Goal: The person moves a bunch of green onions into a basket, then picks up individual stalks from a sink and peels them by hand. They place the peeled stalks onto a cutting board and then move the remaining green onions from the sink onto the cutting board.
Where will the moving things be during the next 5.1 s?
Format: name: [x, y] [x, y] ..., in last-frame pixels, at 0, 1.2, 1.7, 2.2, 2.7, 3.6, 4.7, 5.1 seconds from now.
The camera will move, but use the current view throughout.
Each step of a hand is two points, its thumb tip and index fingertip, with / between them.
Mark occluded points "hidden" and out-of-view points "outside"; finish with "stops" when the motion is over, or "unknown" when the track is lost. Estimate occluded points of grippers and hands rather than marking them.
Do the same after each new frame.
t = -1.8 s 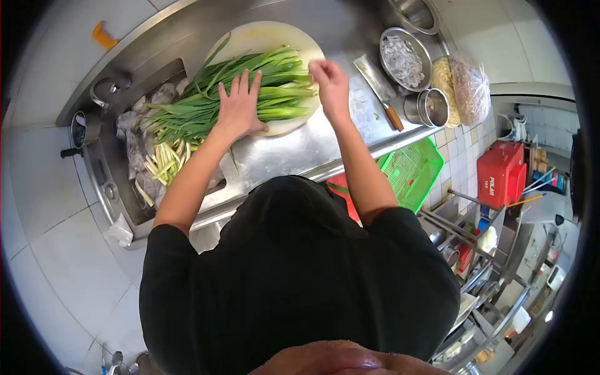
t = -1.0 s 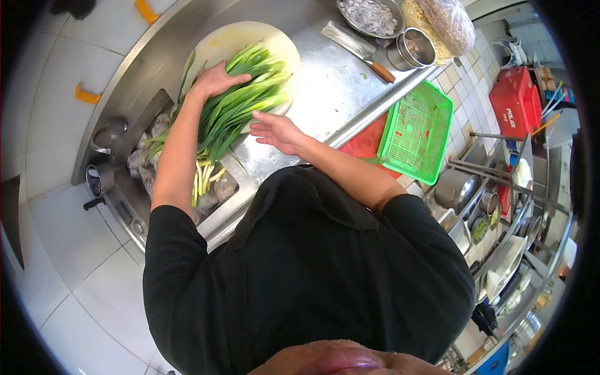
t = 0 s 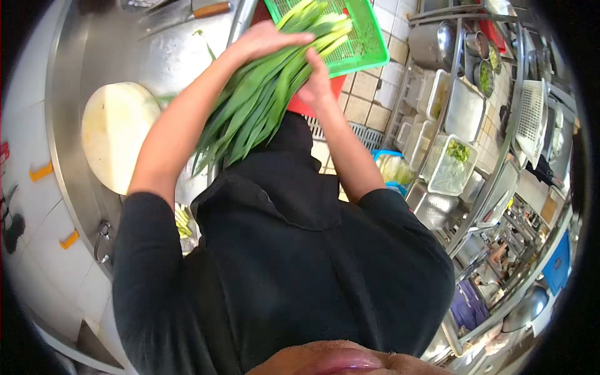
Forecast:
bunch of green onion leaves: [267, 84] [286, 42] stops
single green onion leaf: hidden [275, 101] [222, 128] [290, 61] hidden hidden hidden hidden
thick green onion stalk: [184, 257] [184, 257] [184, 257] [184, 257] [184, 257] [168, 256] [168, 249] [175, 253]
left hand: [307, 42]/[288, 40] [259, 109]/[261, 104] [212, 134]/[214, 126] [185, 189]/[183, 183] [182, 245]/[182, 243] [169, 261]/[166, 258] [175, 250]/[174, 250] [178, 260]/[181, 255]
right hand: [310, 49]/[292, 41] [284, 95]/[284, 93] [251, 124]/[249, 127] [313, 44]/[326, 52] [164, 160]/[164, 153] [168, 262]/[171, 259] [173, 253]/[174, 250] [171, 251]/[171, 248]

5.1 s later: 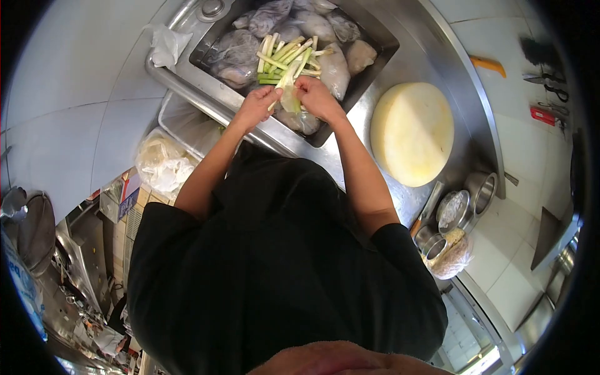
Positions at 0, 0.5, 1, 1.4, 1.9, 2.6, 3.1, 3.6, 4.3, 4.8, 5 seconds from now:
thick green onion stalk: [284, 82] [188, 58] [265, 51] [310, 86] [309, 109] [352, 116] [421, 139] [414, 140] stops
thin onion peel: [292, 99] [216, 126] hidden hidden hidden hidden hidden hidden hidden hidden hidden
long green onion stalk: hidden hidden hidden hidden hidden hidden hidden [329, 81] [319, 75] [304, 80] [303, 72]
left hand: [281, 91]/[282, 98] [191, 73]/[195, 66] [281, 67]/[283, 58] [304, 87]/[304, 82] [298, 91]/[300, 87] [296, 98]/[293, 94] [299, 94]/[300, 88] [312, 96]/[315, 88] [304, 92]/[303, 84] [292, 86]/[298, 93] [287, 83]/[292, 90]
right hand: [298, 91]/[299, 90] [226, 120]/[229, 116] [313, 105]/[315, 106] [314, 84]/[317, 80] [303, 91]/[303, 97] [356, 97]/[356, 94] [421, 133]/[432, 136] [327, 80]/[324, 82] [335, 74]/[328, 77] [335, 75]/[329, 72] [297, 82]/[292, 84]

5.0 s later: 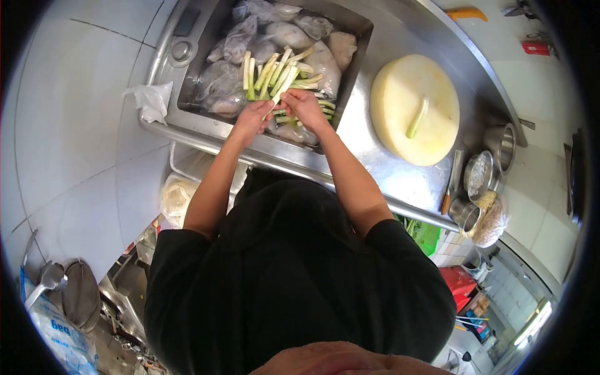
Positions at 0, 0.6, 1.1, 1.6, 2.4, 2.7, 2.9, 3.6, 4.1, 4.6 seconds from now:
long green onion stalk: [283, 87] [209, 104] [237, 114] [264, 115] [273, 120] [269, 133] [266, 135] [248, 102] [264, 91] [288, 98]
left hand: [272, 103]/[279, 109] [199, 127]/[200, 124] [231, 122]/[227, 116] [257, 120]/[256, 111] [258, 129]/[261, 121] [251, 136]/[256, 127] [249, 137]/[253, 129] [239, 115]/[239, 107] [275, 95]/[272, 102] [289, 108]/[284, 109]
right hand: [281, 99]/[278, 101] [230, 132]/[226, 132] [262, 107]/[258, 100] [293, 112]/[290, 110] [298, 112]/[291, 111] [293, 138]/[292, 141] [292, 139]/[288, 143] [305, 133]/[306, 138] [306, 97]/[315, 87] [297, 108]/[295, 106]

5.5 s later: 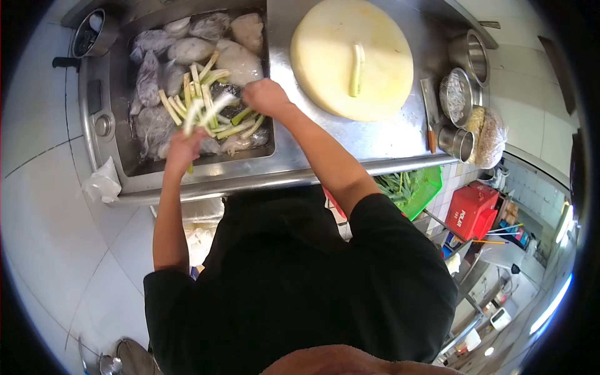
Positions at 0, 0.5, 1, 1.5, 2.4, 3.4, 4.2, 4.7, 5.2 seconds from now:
long green onion stalk: [191, 127] [375, 90] [366, 83] stops
thin curved green onion stalk: [216, 109] [383, 77] [385, 69] stops
handful of green onion stalks: hidden hidden [211, 104] [225, 114] [221, 114] [214, 109] [191, 112] [193, 110] [206, 113]
left hand: [201, 131]/[202, 139] [308, 135]/[308, 115] [214, 114]/[211, 117] [220, 130]/[221, 130] [220, 139]/[213, 133] [204, 107]/[205, 111] [201, 118]/[196, 118] [196, 120]/[193, 122] [218, 124]/[209, 117]
right hand: [246, 98]/[252, 97] [366, 73]/[363, 81] [302, 91]/[301, 87] [223, 117]/[222, 115] [212, 111]/[212, 120] [236, 105]/[239, 106] [204, 110]/[200, 119] [227, 115]/[230, 112] [206, 110]/[203, 114]

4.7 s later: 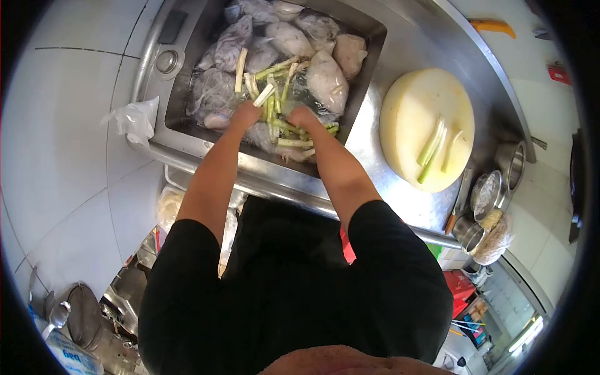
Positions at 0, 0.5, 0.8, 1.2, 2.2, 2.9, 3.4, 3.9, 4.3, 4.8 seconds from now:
handful of green onion stalks: [263, 97] [288, 109] [289, 120] [280, 114] [449, 148] [444, 155] stops
curved green onion stalk: hidden hidden hidden hidden hidden [299, 126] [286, 114] [287, 123] [284, 123] [276, 135]
left hand: [263, 109]/[256, 108] [296, 127]/[288, 115] [304, 143]/[302, 130] [279, 126]/[270, 122] [286, 128]/[276, 124] [302, 132]/[294, 134] [283, 109]/[291, 109] [286, 131]/[292, 125] [284, 134]/[292, 128] [274, 134]/[287, 134]
right hand: [290, 118]/[293, 116] [292, 108]/[283, 109] [310, 90]/[300, 101] [305, 108]/[310, 108] [451, 151]/[460, 149] [315, 101]/[305, 109] [312, 115]/[300, 122] [294, 104]/[291, 101] [294, 108]/[289, 106] [289, 110]/[284, 113]

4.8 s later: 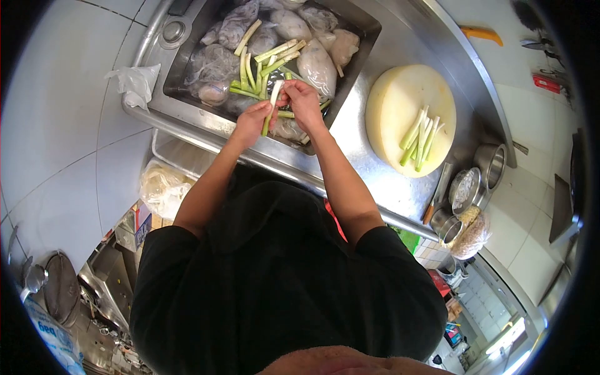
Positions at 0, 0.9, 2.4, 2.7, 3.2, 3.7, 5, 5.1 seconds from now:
curved green onion stalk: [272, 106] [254, 78] [260, 91] [246, 94] [248, 105] [238, 107] [238, 92] [252, 95]
pale green onion stalk: hidden [274, 88] [277, 91] [274, 92] [278, 86] [273, 90] [264, 73] [279, 83]
left hand: [271, 104]/[282, 105] [257, 85]/[255, 74] [273, 80]/[274, 79] [257, 78]/[257, 81] [263, 93]/[260, 90] [256, 100]/[255, 94] [250, 81]/[250, 80] [268, 88]/[268, 88]
right hand: [287, 84]/[281, 87] [273, 102]/[274, 102] [289, 98]/[286, 108] [295, 97]/[295, 96] [292, 75]/[288, 74] [292, 81]/[286, 71] [281, 92]/[283, 97] [297, 76]/[281, 82]

